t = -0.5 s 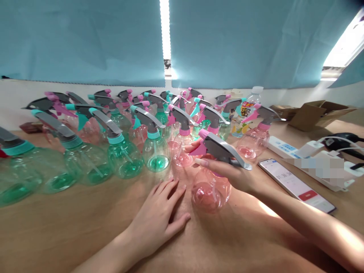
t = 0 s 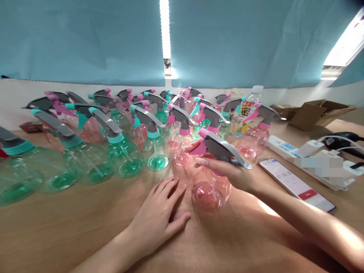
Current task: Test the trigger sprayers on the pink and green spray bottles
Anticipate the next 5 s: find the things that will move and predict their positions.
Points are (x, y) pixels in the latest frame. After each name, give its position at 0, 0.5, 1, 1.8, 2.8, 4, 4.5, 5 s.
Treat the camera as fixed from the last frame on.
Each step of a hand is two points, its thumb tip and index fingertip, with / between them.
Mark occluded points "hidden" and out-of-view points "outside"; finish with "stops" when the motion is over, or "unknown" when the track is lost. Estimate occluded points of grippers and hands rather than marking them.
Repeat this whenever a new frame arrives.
right hand: (196, 161)/(192, 153) (196, 160)/(193, 156) (198, 158)/(197, 160) (198, 163)/(193, 155) (198, 165)/(195, 160) (199, 163)/(201, 165) (198, 164)/(195, 158) (197, 163)/(192, 152)

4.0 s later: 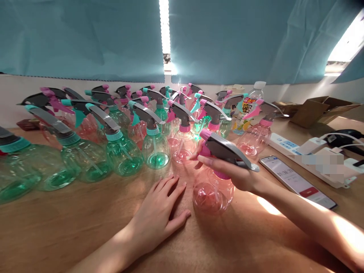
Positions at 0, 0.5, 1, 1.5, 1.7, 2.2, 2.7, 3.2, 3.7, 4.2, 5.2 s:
pink spray bottle with grey and pink trigger: (216, 174) (215, 173) (215, 173) (215, 173) (214, 173) (215, 173) (215, 173) (217, 174) (217, 175) (219, 175) (241, 137)
left hand: (188, 211)/(187, 186) (188, 212)/(187, 186) (189, 212)/(187, 186) (188, 212)/(187, 186) (188, 212)/(187, 187) (188, 212)/(187, 187) (188, 211)/(187, 186) (186, 210)/(187, 186) (186, 208)/(187, 188) (191, 208)/(191, 190) (232, 194)/(230, 178)
right hand: (200, 161)/(202, 163) (199, 162)/(195, 156) (197, 160)/(192, 150) (197, 162)/(194, 151) (199, 162)/(193, 152) (200, 162)/(194, 153) (200, 161)/(195, 157) (199, 165)/(214, 171) (197, 182)/(203, 170) (212, 198)/(207, 165) (241, 142)/(244, 130)

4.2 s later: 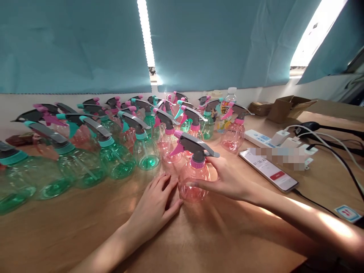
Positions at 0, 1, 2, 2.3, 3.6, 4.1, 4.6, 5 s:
pink spray bottle with grey and pink trigger: (196, 167) (219, 135) (215, 131) stops
pink spray bottle with grey and pink trigger: (235, 127) (235, 127) (235, 127) (235, 127) (194, 167) (176, 179) (173, 178) (173, 176)
left hand: (180, 200)/(179, 186) (215, 185)/(214, 172) (218, 178)/(219, 169) (227, 175)/(228, 170) (206, 191)/(196, 160) (177, 216)/(170, 174) (165, 214)/(163, 185) (164, 210)/(163, 185)
right hand: (191, 186)/(186, 160) (219, 140)/(222, 129) (242, 128)/(242, 129) (242, 124)/(243, 121) (194, 171)/(193, 156) (167, 175)/(149, 166) (158, 168)/(160, 171) (156, 169)/(151, 172)

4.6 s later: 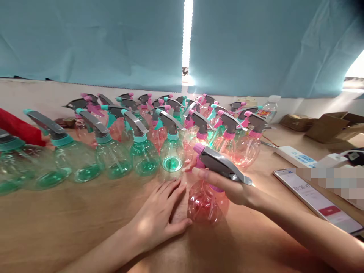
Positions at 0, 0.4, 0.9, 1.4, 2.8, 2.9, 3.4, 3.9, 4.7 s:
right hand: (197, 172)/(197, 176) (196, 174)/(190, 176) (196, 173)/(183, 153) (196, 175)/(184, 157) (197, 174)/(186, 155) (197, 174)/(186, 155) (199, 176)/(189, 167) (199, 178)/(192, 173) (197, 176)/(186, 148)

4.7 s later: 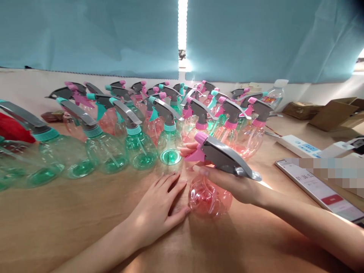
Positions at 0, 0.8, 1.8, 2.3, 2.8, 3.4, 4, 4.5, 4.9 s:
left hand: (189, 208)/(188, 184) (190, 208)/(188, 184) (188, 207)/(187, 185) (188, 208)/(188, 185) (188, 206)/(188, 192) (189, 207)/(188, 187) (188, 208)/(188, 187) stops
right hand: (195, 171)/(183, 140) (194, 171)/(179, 146) (197, 172)/(214, 178) (194, 174)/(180, 140) (191, 177)/(177, 150) (194, 174)/(194, 175) (195, 173)/(195, 173) (202, 179)/(209, 182) (210, 169)/(199, 165)

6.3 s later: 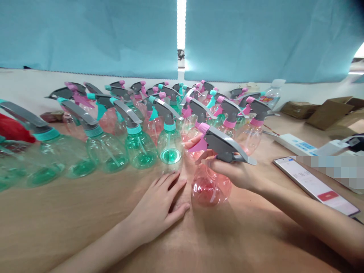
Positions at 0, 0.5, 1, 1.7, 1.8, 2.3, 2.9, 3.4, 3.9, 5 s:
pink spray bottle with grey and pink trigger: (214, 166) (214, 166) (214, 167) (214, 167) (215, 167) (216, 167) (217, 168) (276, 170) (314, 116) (278, 126)
left hand: (187, 205)/(188, 182) (187, 205)/(187, 182) (187, 205)/(187, 183) (186, 205)/(186, 182) (186, 205)/(186, 182) (187, 204)/(188, 181) (188, 205)/(188, 183) (213, 218)/(213, 194) (261, 192)/(256, 175) (258, 187)/(261, 179)
right hand: (207, 161)/(195, 140) (207, 161)/(196, 147) (208, 162)/(193, 148) (213, 164)/(203, 158) (213, 163)/(209, 158) (210, 161)/(194, 156) (209, 179)/(206, 155) (274, 175)/(268, 165) (309, 113)/(304, 108) (300, 124)/(298, 116)

